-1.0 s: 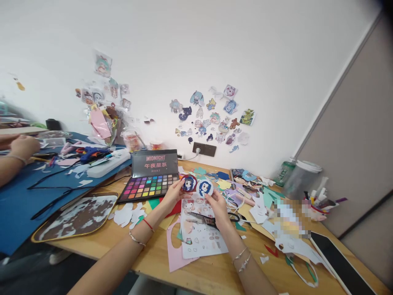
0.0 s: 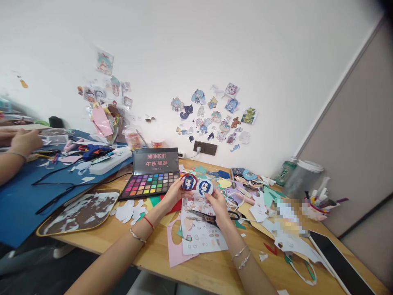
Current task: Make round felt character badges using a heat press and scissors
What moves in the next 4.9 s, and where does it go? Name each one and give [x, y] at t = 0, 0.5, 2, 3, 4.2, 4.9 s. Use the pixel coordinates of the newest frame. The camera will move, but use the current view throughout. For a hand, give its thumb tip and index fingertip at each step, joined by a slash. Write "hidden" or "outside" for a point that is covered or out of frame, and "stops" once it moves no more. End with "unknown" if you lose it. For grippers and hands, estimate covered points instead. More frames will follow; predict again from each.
red-rimmed round felt character badge: [189, 183] [189, 183] [192, 187] [185, 175] [155, 169] [154, 171]
white round felt character badge: [205, 188] [205, 188] [206, 186] [210, 187] [210, 189] [217, 191]
left hand: [187, 180]/[189, 179] [194, 191]/[190, 178] [197, 190]/[194, 182] [186, 177]/[183, 178] [149, 166]/[157, 164] [146, 170]/[154, 163]
right hand: [206, 193]/[207, 188] [205, 193]/[206, 189] [204, 192]/[210, 186] [208, 191]/[212, 188] [209, 192]/[212, 189] [214, 192]/[218, 192]

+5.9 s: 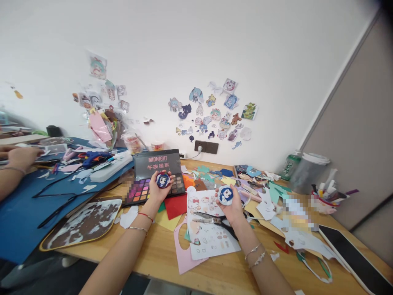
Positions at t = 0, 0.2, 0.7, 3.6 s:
red-rimmed round felt character badge: [163, 180] [163, 180] [171, 184] [193, 191]
white round felt character badge: [226, 195] [226, 196] [224, 196] [217, 198]
left hand: [159, 172]/[164, 172] [160, 172]/[164, 171] [170, 175]/[174, 176] [193, 197]/[197, 181]
right hand: [229, 184]/[223, 186] [228, 184]/[223, 186] [226, 184]/[221, 187] [215, 197]/[212, 192]

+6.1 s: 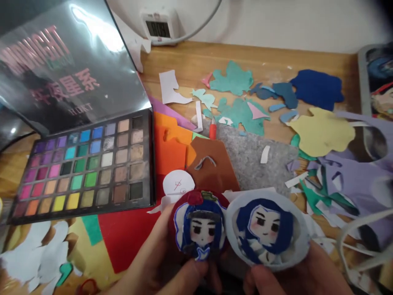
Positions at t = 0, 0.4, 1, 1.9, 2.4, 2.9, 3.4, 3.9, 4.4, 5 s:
red-rimmed round felt character badge: [199, 227] [197, 234] [194, 280] hidden hidden hidden hidden [190, 287] [181, 247] hidden
white round felt character badge: hidden [265, 235] outside hidden hidden hidden hidden outside outside hidden
left hand: [204, 258]/[199, 199] [206, 273]/[205, 214] outside/[210, 260] unknown

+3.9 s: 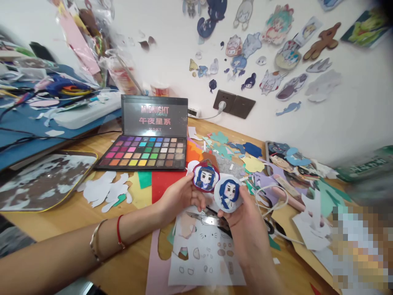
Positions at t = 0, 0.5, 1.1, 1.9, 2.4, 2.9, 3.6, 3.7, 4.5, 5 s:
red-rimmed round felt character badge: [205, 178] [200, 175] [180, 203] hidden hidden outside [246, 207] [245, 208] [227, 208] [231, 210]
white round felt character badge: [229, 193] [229, 195] [256, 201] [199, 218] [197, 225] [202, 227] [207, 217] [208, 210] stops
left hand: [194, 173]/[207, 188] [194, 180]/[208, 180] [196, 186]/[193, 191] [188, 167]/[191, 174] [194, 175]/[198, 182] [205, 212]/[214, 205] [205, 230]/[230, 204] [205, 222]/[228, 196] [217, 202]/[213, 184] [211, 196]/[210, 188]
right hand: [239, 183]/[230, 182] [238, 188]/[234, 178] [250, 193]/[258, 199] [193, 209]/[192, 205] outside outside [252, 227]/[249, 189] [248, 226]/[247, 189] [235, 221]/[229, 202] [239, 224]/[230, 204]

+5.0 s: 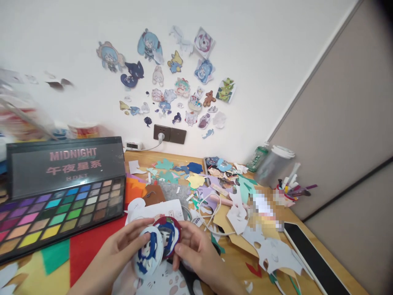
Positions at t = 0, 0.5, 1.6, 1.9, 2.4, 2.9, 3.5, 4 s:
red-rimmed round felt character badge: [168, 235] [174, 236] [143, 239] [147, 238] [142, 237] [143, 243] [144, 250] [141, 270]
white round felt character badge: [148, 252] hidden [172, 228] [194, 224] [161, 236] [156, 241] [161, 249] [161, 254]
right hand: [173, 246]/[169, 229] [161, 271]/[169, 222] [185, 227]/[187, 215] [191, 227]/[189, 220] [194, 219]/[175, 222] [192, 222]/[170, 223] [184, 227]/[167, 233] [186, 230]/[180, 237]

